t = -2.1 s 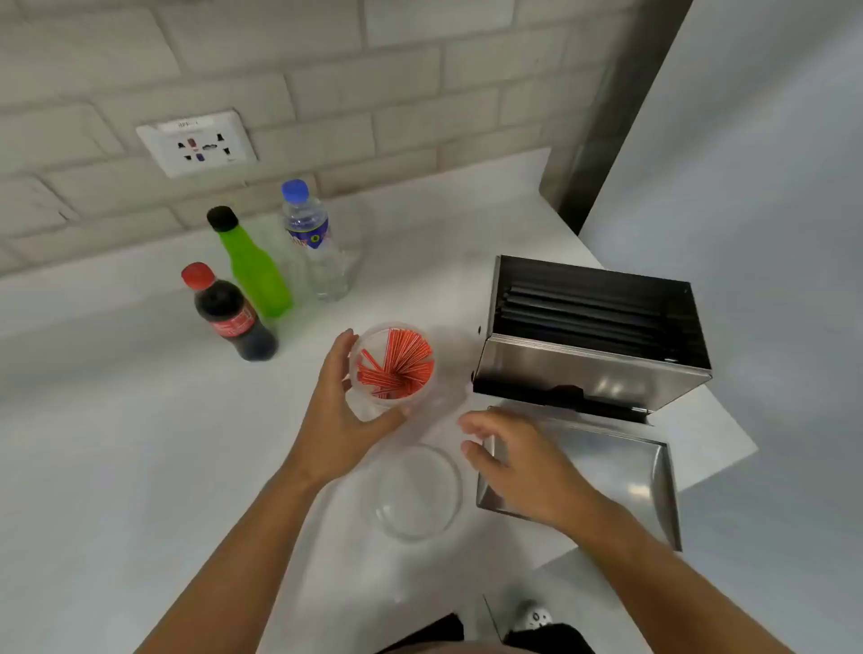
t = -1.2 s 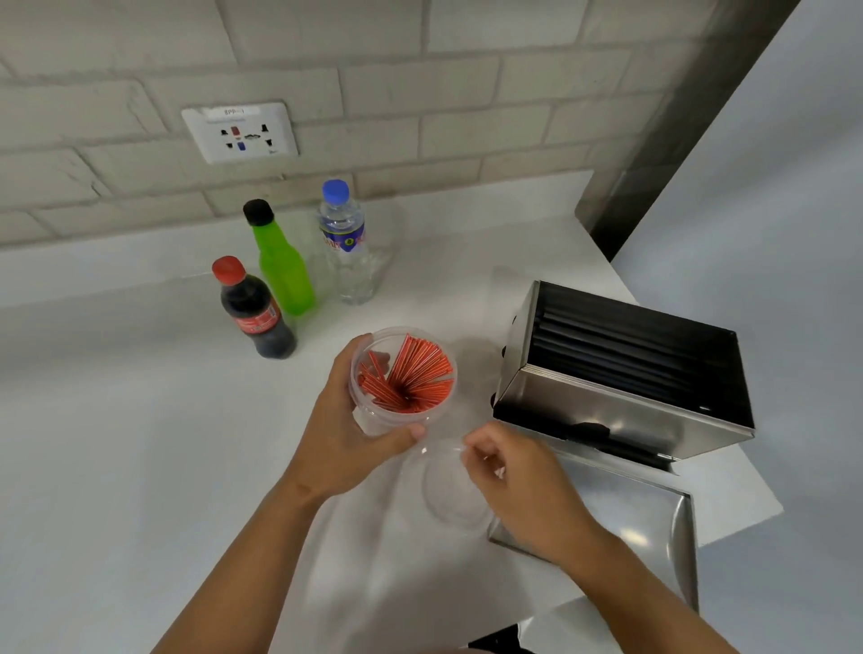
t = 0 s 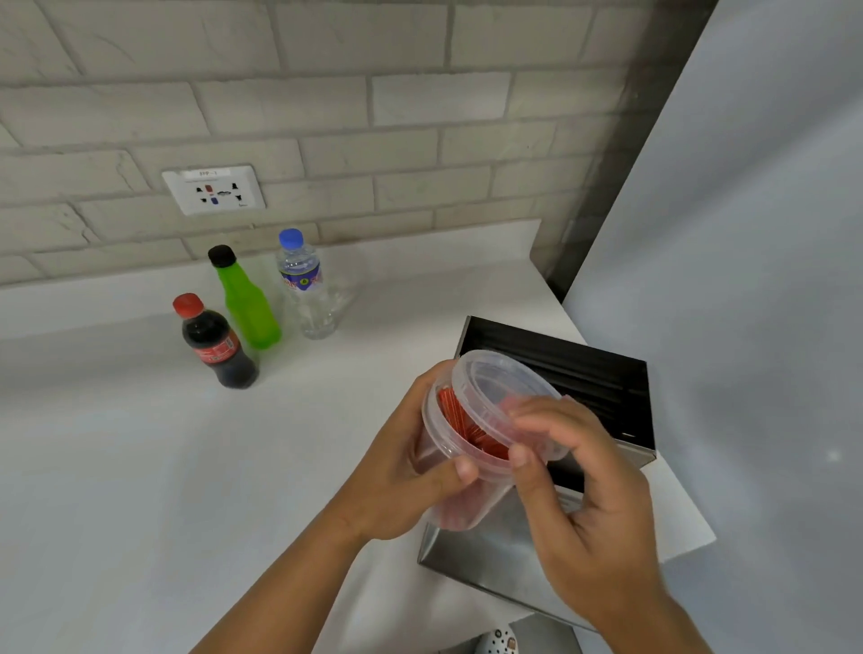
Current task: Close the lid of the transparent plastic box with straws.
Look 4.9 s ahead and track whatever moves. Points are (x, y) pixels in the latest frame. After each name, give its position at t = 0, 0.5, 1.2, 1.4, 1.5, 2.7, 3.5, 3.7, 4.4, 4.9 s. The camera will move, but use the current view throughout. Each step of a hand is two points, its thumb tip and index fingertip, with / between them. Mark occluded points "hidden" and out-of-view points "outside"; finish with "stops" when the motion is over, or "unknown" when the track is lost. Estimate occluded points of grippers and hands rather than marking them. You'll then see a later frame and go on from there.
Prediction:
clear plastic container with red straws: (467, 458) (509, 473) (522, 435) (519, 435) (517, 430) (515, 445) (503, 446) (528, 408) (514, 397) (511, 392)
clear round plastic lid: (510, 403) (531, 407) (536, 357) (532, 358) (530, 354) (534, 369) (543, 373) (568, 351) (562, 358) (557, 378)
left hand: (487, 439)/(472, 366) (498, 403)/(500, 350) (502, 347)/(497, 320) (497, 342)/(496, 323) (483, 332)/(492, 316) (514, 348)/(515, 325) (488, 323)/(512, 335) (489, 336)/(515, 336) (508, 346)/(510, 363) (470, 325)/(511, 363)
right hand: (523, 446)/(514, 416) (565, 441)/(555, 392) (587, 370)/(569, 335) (579, 369)/(559, 337) (590, 371)/(567, 330) (574, 385)/(552, 357) (587, 391)/(554, 354) (604, 376)/(585, 339) (557, 370)/(542, 297) (541, 389)/(549, 309)

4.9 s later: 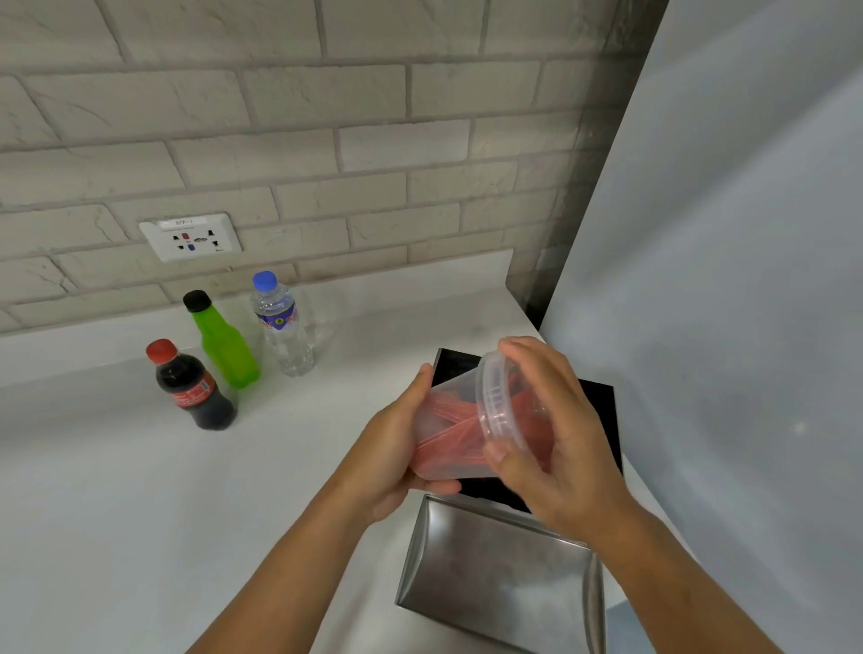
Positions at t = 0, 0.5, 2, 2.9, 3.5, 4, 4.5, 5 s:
clear plastic container with red straws: (469, 426) (476, 403) (469, 414) (466, 414) (486, 416) (379, 446) (322, 485) (304, 484)
clear round plastic lid: (510, 411) (528, 388) (508, 379) (502, 388) (493, 401) (375, 437) (319, 474) (300, 475)
left hand: (429, 362)/(474, 396) (441, 372)/(451, 360) (414, 376)/(451, 393) (411, 381)/(451, 393) (453, 402)/(475, 375) (314, 414)/(348, 402) (273, 460)/(296, 461) (275, 469)/(281, 463)
right hand: (489, 425)/(499, 345) (517, 382)/(523, 318) (497, 384)/(500, 323) (531, 356)/(502, 349) (545, 359)/(511, 374) (422, 415)/(405, 406) (346, 475)/(354, 455) (409, 500)/(409, 481)

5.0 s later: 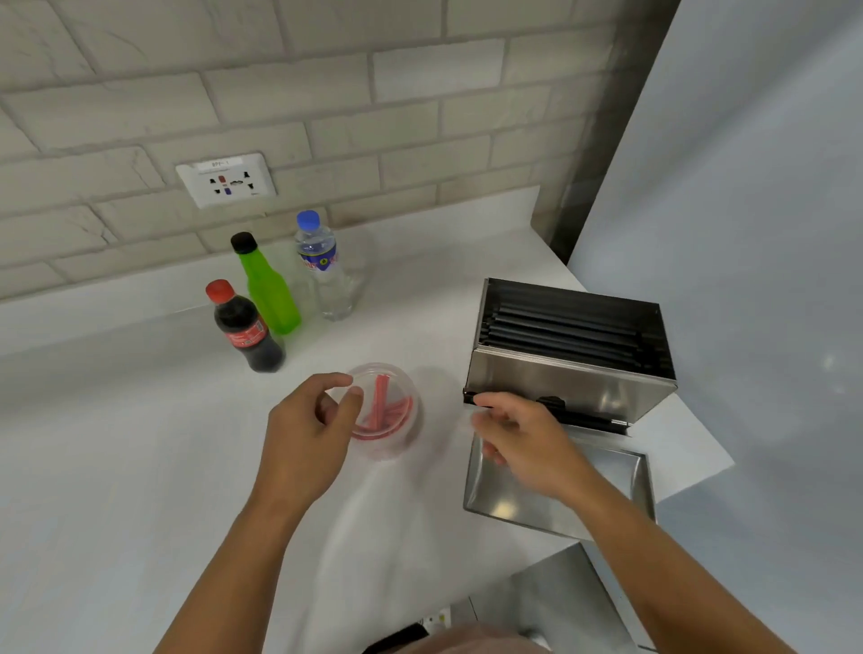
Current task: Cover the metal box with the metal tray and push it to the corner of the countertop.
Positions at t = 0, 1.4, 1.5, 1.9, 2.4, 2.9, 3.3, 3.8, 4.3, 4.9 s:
shiny metal tray: (560, 485) (572, 455) (592, 463) (593, 384) (583, 331) (569, 303) (572, 302) (570, 305) (571, 314) (576, 321)
left hand: (351, 390)/(356, 384) (545, 486)/(517, 410) (564, 479)/(525, 396) (512, 376)/(485, 350) (487, 307)/(487, 317) (486, 278)/(480, 310) (493, 282)/(486, 314) (504, 287)/(492, 316) (519, 316)/(511, 306) (518, 324)/(509, 311)
right hand: (474, 414)/(470, 400) (678, 511)/(670, 450) (689, 512)/(664, 459) (799, 434)/(695, 434) (694, 369)/(697, 356) (664, 316)/(654, 340) (666, 302)/(652, 332) (658, 308)/(642, 317) (663, 331)/(655, 313) (649, 385)/(668, 322)

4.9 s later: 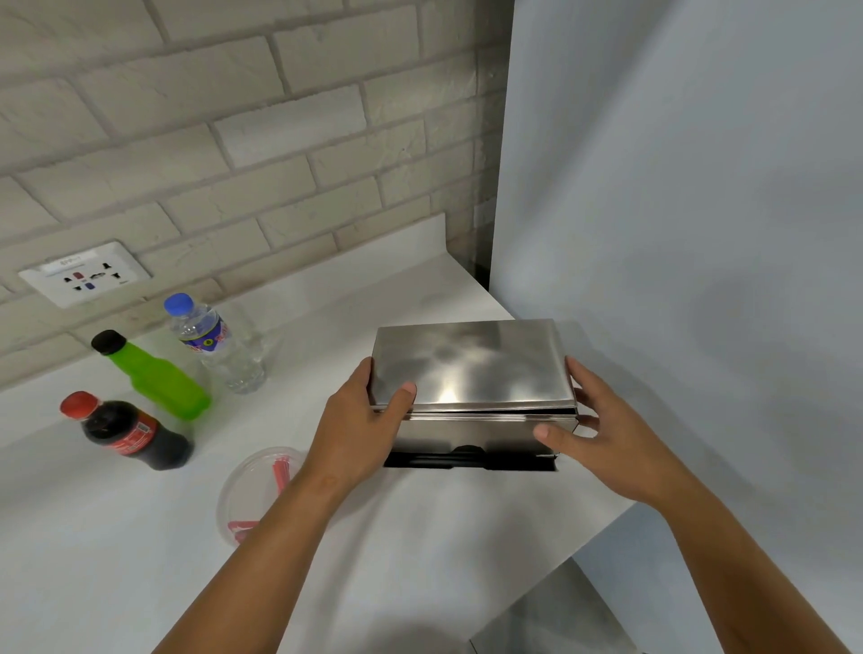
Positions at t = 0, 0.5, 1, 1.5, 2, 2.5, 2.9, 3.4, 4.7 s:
left hand: (407, 383)/(399, 368) (423, 393)/(420, 358) (484, 410)/(472, 365) (515, 418)/(525, 369) (510, 429)/(526, 381) (513, 400)/(517, 362) (505, 375)/(502, 341) (416, 383)/(409, 347) (397, 399)/(376, 358)
right hand: (541, 430)/(558, 354) (530, 416)/(533, 356) (537, 420)/(538, 355) (549, 421)/(553, 365) (548, 421)/(554, 366) (544, 404)/(542, 360) (534, 363)/(537, 331) (481, 371)/(478, 349) (504, 384)/(532, 336)

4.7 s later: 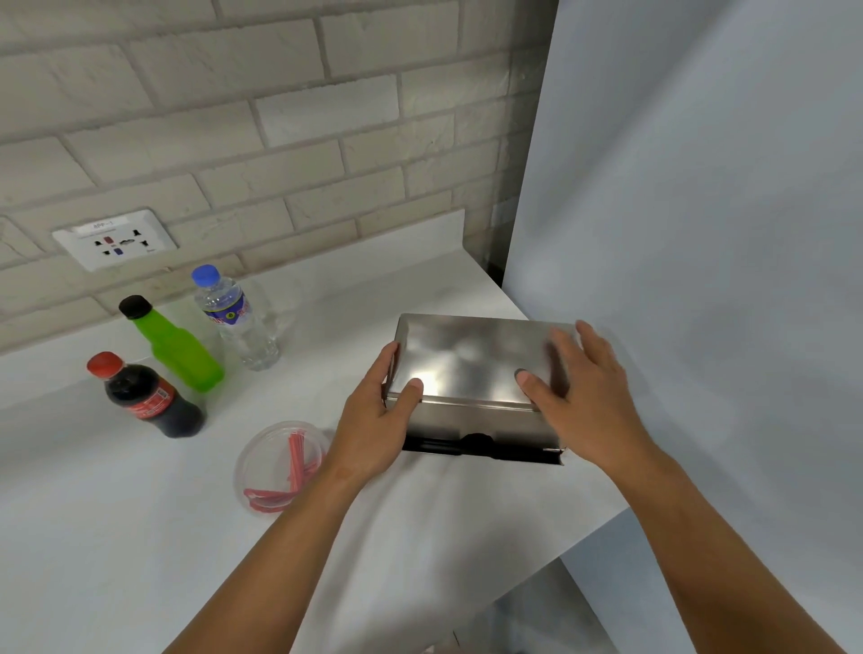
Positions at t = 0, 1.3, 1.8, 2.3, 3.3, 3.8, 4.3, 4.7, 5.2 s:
shiny metal tray: (479, 360) (493, 396) (468, 350) (443, 281) (425, 231) stops
metal straw dispenser box: (479, 391) (495, 423) (471, 377) (446, 308) (429, 259) stops
left hand: (416, 382)/(396, 342) (438, 451)/(392, 409) (420, 397)/(379, 365) (402, 314)/(376, 293) (390, 259)/(378, 251) (388, 254)/(376, 245) (390, 261)/(346, 251) (433, 333)/(423, 313) (403, 445)/(395, 412)
right hand: (521, 375)/(549, 331) (544, 424)/(569, 344) (516, 367)/(536, 307) (483, 292)/(505, 253) (459, 243)/(473, 217) (456, 241)/(473, 215) (472, 250)/(504, 219) (504, 323)/(500, 296) (478, 430)/(464, 396)

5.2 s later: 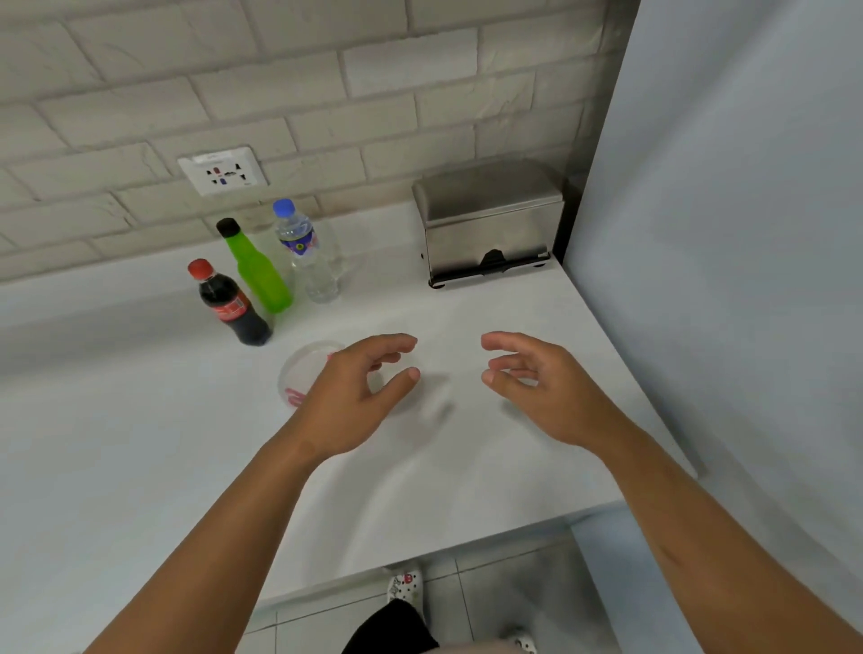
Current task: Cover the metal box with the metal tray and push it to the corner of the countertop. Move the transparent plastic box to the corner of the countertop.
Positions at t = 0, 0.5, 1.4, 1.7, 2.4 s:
clear plastic container with red straws: (313, 380) (313, 380) (345, 340) (366, 294) (378, 245)
clear round plastic lid: (311, 375) (311, 375) (346, 335) (368, 283) (379, 234)
left hand: (415, 371)/(415, 344) (290, 401)/(292, 350) (331, 357)/(327, 312) (356, 308)/(339, 274) (374, 250)/(351, 226)
right hand: (488, 374)/(482, 342) (360, 399)/(365, 355) (349, 364)/(377, 316) (375, 306)/(389, 284) (390, 251)/(392, 243)

